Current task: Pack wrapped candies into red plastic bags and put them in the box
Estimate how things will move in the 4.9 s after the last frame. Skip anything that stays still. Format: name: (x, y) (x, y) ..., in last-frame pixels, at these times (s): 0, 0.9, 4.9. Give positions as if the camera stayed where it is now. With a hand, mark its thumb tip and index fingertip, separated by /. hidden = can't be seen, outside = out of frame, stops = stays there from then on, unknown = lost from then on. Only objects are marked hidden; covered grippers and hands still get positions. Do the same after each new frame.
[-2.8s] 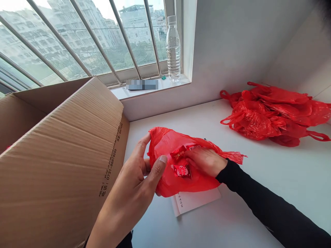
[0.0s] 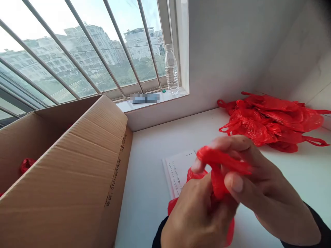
red plastic bag of candies with a long handle: (212, 189) (189, 194) (31, 153)
left hand: (239, 194)/(225, 206) (193, 174)/(197, 181) unknown
right hand: (223, 174)/(209, 157) (193, 157)/(177, 151) (38, 171)/(40, 140)

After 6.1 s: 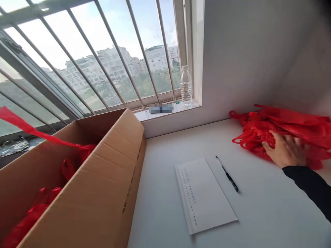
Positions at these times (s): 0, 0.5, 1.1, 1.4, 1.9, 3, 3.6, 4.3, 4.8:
red plastic bag with looped handles: (261, 136) (263, 135) (213, 185) (207, 189) (194, 176) (199, 163) (201, 162) (199, 162) (201, 165)
right hand: (263, 143)/(263, 134) (283, 126)/(281, 126) (218, 163)/(216, 166) (210, 179)/(208, 174) (205, 167)/(207, 167) (208, 154)/(207, 154) (205, 152)/(204, 150) (209, 142)/(204, 141) (213, 142)/(207, 148)

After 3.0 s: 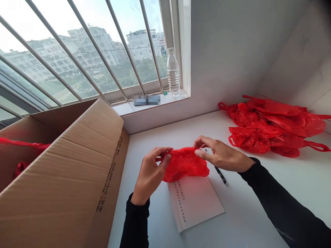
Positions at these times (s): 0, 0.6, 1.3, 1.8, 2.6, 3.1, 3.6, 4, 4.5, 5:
red plastic bag with looped handles: (185, 164) (187, 162) (185, 164) (187, 169) (187, 176) (187, 175) (181, 179) (185, 177) (191, 178) (188, 173)
left hand: (172, 153)/(175, 150) (176, 153)/(175, 150) (160, 144)/(164, 147) (162, 147)/(167, 146) (187, 151)/(185, 169) (181, 150)/(179, 171) (181, 153)/(188, 160) (177, 166)/(187, 158) (177, 159)/(183, 154) (174, 158)/(180, 144)
right hand: (195, 153)/(195, 152) (192, 151)/(191, 148) (196, 140)/(190, 138) (199, 140)/(194, 147) (187, 159)/(185, 157) (190, 154)/(194, 152) (192, 166)/(193, 167) (191, 149)/(181, 152) (186, 156)/(187, 161) (195, 148)/(190, 144)

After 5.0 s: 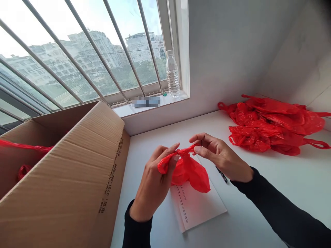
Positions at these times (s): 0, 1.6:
red plastic bag with looped handles: (189, 172) (176, 198)
left hand: (175, 157)/(181, 143) (162, 162)/(171, 181)
right hand: (195, 147)/(191, 143) (188, 169)/(184, 154)

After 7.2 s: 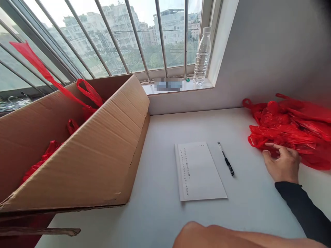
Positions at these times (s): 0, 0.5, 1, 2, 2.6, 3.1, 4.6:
crumpled red plastic bag: (272, 139) (269, 134) (261, 137) (204, 176) (205, 177) (213, 178) (198, 161)
right hand: (267, 150)/(267, 145) (273, 145)/(273, 143) (279, 141)/(280, 140) (216, 176)/(212, 171) (231, 174)/(222, 160) (234, 166)/(231, 166) (217, 163)/(202, 154)

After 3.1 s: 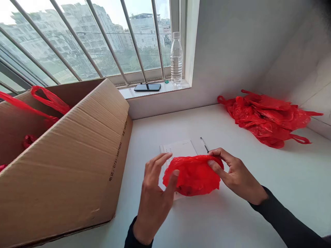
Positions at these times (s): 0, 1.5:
crumpled red plastic bag: (193, 175) (170, 163)
left hand: (174, 168)/(172, 157) (164, 147)/(155, 157)
right hand: (209, 160)/(208, 160) (188, 160)/(175, 155)

